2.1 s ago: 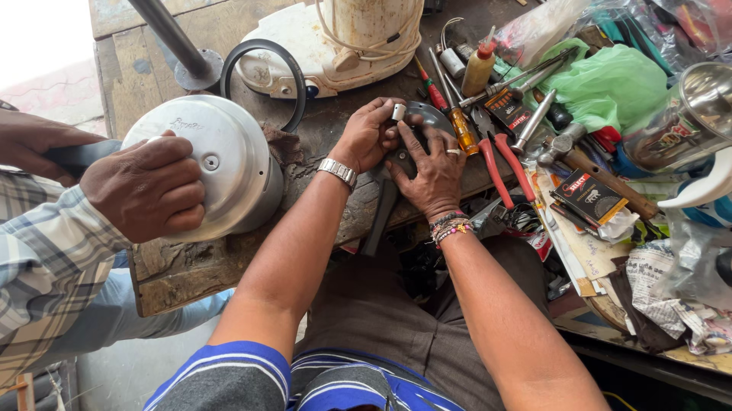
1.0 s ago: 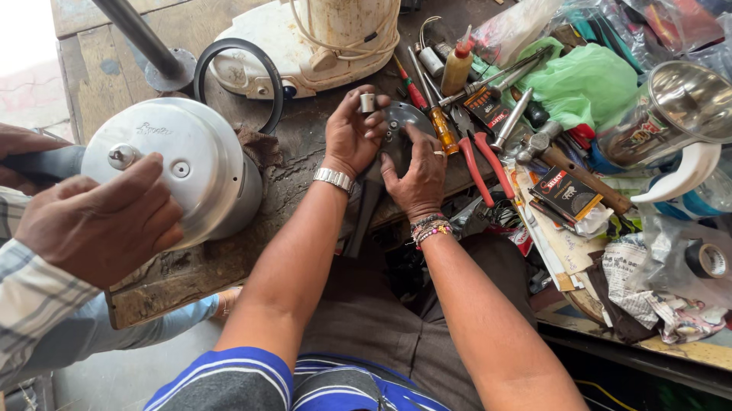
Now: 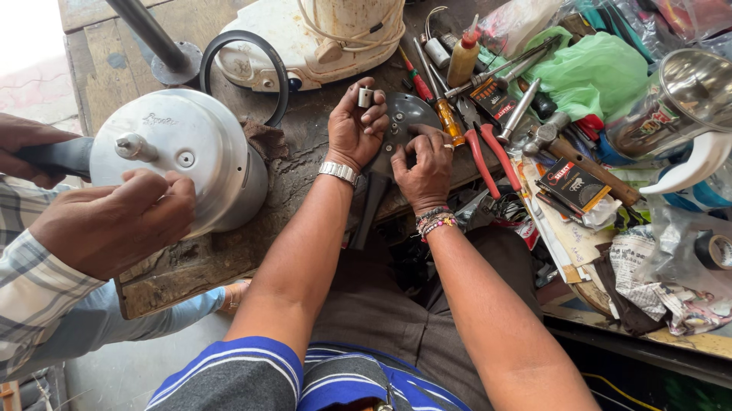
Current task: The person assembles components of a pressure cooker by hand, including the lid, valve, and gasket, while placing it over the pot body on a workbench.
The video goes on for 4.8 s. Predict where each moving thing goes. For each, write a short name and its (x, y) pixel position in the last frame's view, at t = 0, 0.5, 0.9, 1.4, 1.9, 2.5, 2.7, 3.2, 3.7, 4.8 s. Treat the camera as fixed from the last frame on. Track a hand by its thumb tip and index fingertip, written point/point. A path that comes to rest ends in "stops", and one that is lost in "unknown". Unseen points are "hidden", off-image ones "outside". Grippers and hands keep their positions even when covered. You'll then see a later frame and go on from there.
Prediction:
cylindrical steel weight valve: (365, 98) (365, 98) (364, 98) (369, 100) (335, 115) (321, 125) stops
left hand: (354, 84)/(368, 80) (353, 84)/(368, 80) (353, 83)/(369, 80) (355, 85)/(372, 83) (328, 103)/(322, 101) (331, 131)/(305, 98) (333, 134)/(309, 104) (332, 133)/(316, 113) stops

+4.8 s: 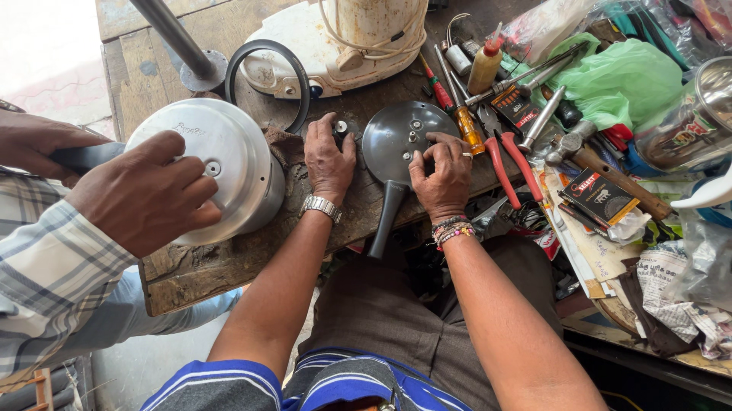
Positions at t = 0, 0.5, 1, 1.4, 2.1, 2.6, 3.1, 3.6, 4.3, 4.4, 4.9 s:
silver pressure cooker lid with black handle: (197, 171) (197, 171) (197, 171) (181, 167) (306, 163) (309, 177) (314, 172) stops
aluminium pressure cooker pot: (218, 184) (218, 184) (218, 184) (206, 181) (314, 183) stops
steel weight valve with knobbed top: hidden hidden hidden (152, 149) (298, 132) (298, 156) (302, 152) (305, 150) (297, 150) (297, 150) (321, 140)
left hand: (350, 137)/(333, 115) (365, 201)/(347, 170) (239, 219)/(265, 212) (221, 211)/(237, 202) (373, 198)/(392, 205) (319, 220)/(256, 127) (322, 223)/(271, 126) (323, 217)/(272, 123) (315, 164)/(295, 144) (317, 162)/(295, 142) (186, 89)/(179, 74)
right hand: (416, 154)/(426, 159) (412, 156)/(423, 161) (410, 153)/(420, 157) (409, 153)/(419, 157) (320, 167)/(334, 112) (308, 171)/(312, 132) (295, 174)/(308, 150) (299, 186)/(312, 129) (311, 206)/(303, 115) (312, 204)/(303, 118) (299, 210)/(308, 125)

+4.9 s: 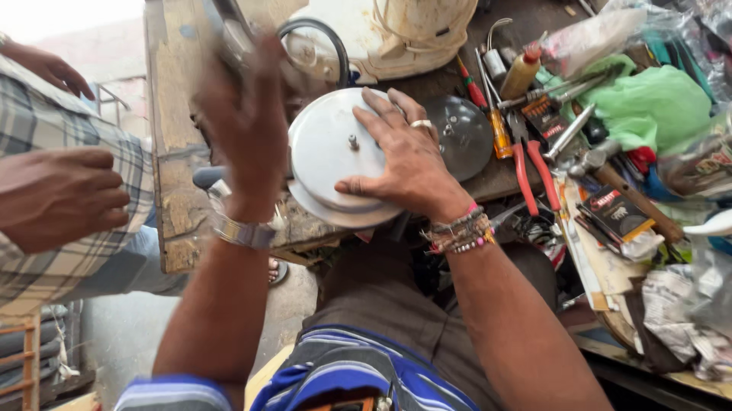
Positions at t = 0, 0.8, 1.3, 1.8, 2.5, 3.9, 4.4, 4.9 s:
cylindrical steel weight valve: hidden hidden hidden hidden hidden (330, 154) (339, 144) (347, 133)
steel weight valve with knobbed top: (380, 129) (425, 117) (426, 139) (426, 138) (482, 126) (491, 113) stops
left hand: (290, 61)/(282, 47) (405, 122)/(378, 110) (362, 144)/(335, 151) (367, 143)/(330, 158) (372, 144)/(344, 143) (351, 147)/(335, 143) (366, 159)/(346, 75) (364, 164)/(353, 76)
right hand: (344, 193)/(363, 115) (408, 129)/(416, 101) (409, 146)/(418, 125) (409, 146)/(418, 125) (462, 130)/(475, 117) (373, 127)/(374, 115) (361, 112)/(355, 86) (357, 141)/(353, 109)

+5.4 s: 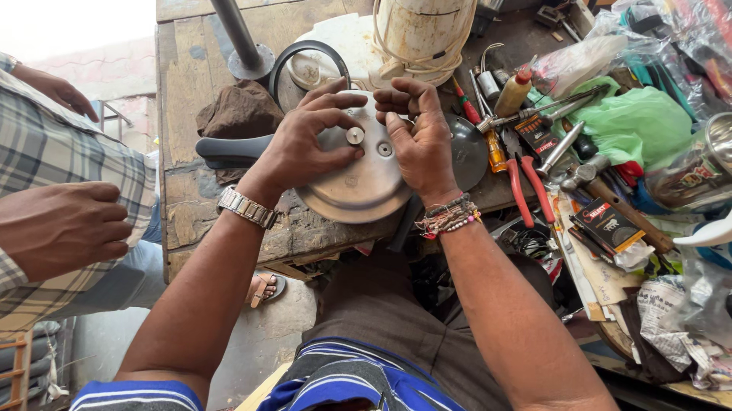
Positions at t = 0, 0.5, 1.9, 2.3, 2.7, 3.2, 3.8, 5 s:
cylindrical steel weight valve: (355, 136) (354, 134) (356, 130) (356, 135) (354, 134) (352, 149) (356, 147) (414, 110)
left hand: (356, 154)/(356, 138) (355, 152)/(357, 136) (359, 151)/(358, 136) (367, 148)/(351, 127) (372, 145)/(353, 128) (358, 203)/(333, 86) (365, 207)/(341, 100) (371, 201)/(336, 101)
right hand: (389, 116)/(396, 85) (386, 116)/(388, 87) (383, 113)/(376, 100) (384, 115)/(378, 102) (380, 117)/(371, 101) (334, 165)/(346, 129) (343, 156)/(356, 143) (464, 113)/(470, 96)

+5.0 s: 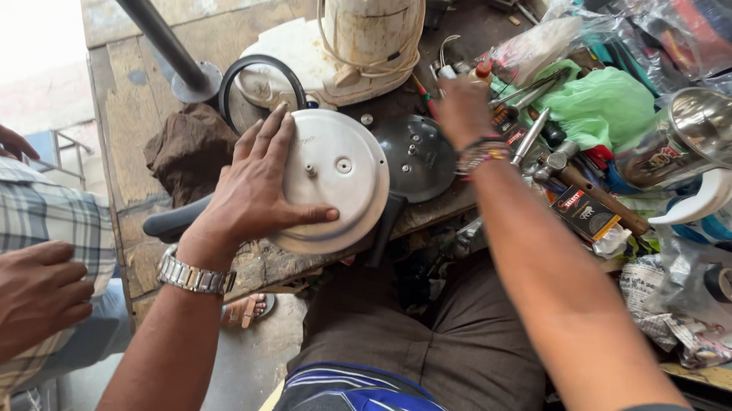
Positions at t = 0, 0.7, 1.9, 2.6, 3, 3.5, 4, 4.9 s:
small black cooker lid with handle: (413, 158) (413, 158) (413, 158) (413, 158) (413, 158) (413, 158) (413, 158) (421, 144)
steel weight valve with knobbed top: hidden (435, 148) (442, 152) (446, 148) (448, 148) (399, 98) (391, 104) (391, 104)
right hand: (425, 111)/(429, 92) (437, 154)/(437, 138) (449, 153)/(444, 139) (456, 151)/(448, 140) (461, 146)/(451, 140) (391, 105)/(402, 84) (434, 134)/(436, 133) (448, 202)/(432, 213)

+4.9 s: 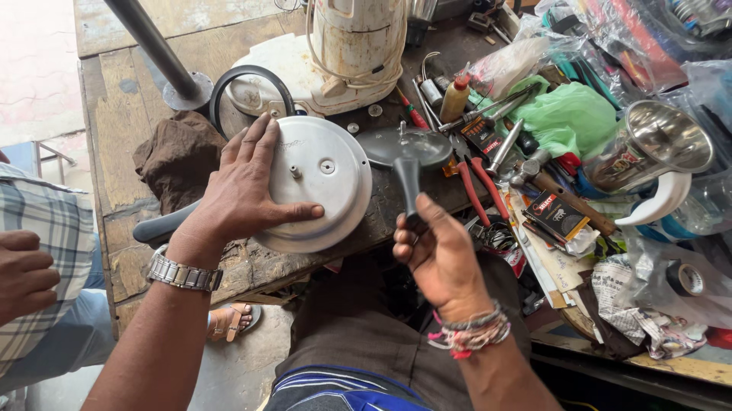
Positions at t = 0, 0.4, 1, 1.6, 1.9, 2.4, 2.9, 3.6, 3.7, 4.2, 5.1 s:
silver pressure cooker lid with black handle: (303, 183) (303, 183) (303, 183) (303, 183) (305, 190) (292, 193) (288, 189) (292, 191) (296, 193) (302, 155) (445, 155)
aluminium pressure cooker pot: (305, 192) (305, 192) (305, 192) (305, 192) (306, 200) (294, 203) (290, 199) (292, 200) (296, 202) (292, 200) (296, 189)
small black cooker lid with handle: (403, 148) (403, 159) (397, 170) (397, 170) (397, 170) (397, 170) (397, 170) (397, 170) (397, 170) (397, 170) hidden
left hand: (319, 218)/(272, 125) (319, 220)/(272, 124) (320, 224)/(273, 128) (323, 218)/(274, 124) (328, 228)/(264, 137) (259, 263)/(275, 261) (304, 272)/(328, 260) (335, 274)/(330, 265) (335, 275)/(335, 268) (326, 265)/(319, 262) (307, 259)/(314, 257)
right hand: (428, 202)/(414, 213) (417, 251)/(411, 244) (385, 190)/(404, 147) (368, 148)/(388, 113) (391, 198)/(413, 169) (347, 232)/(374, 186) (378, 191)/(404, 149) (348, 293)/(366, 234) (358, 288)/(370, 234) (350, 268)/(371, 211) (430, 251)/(441, 242)

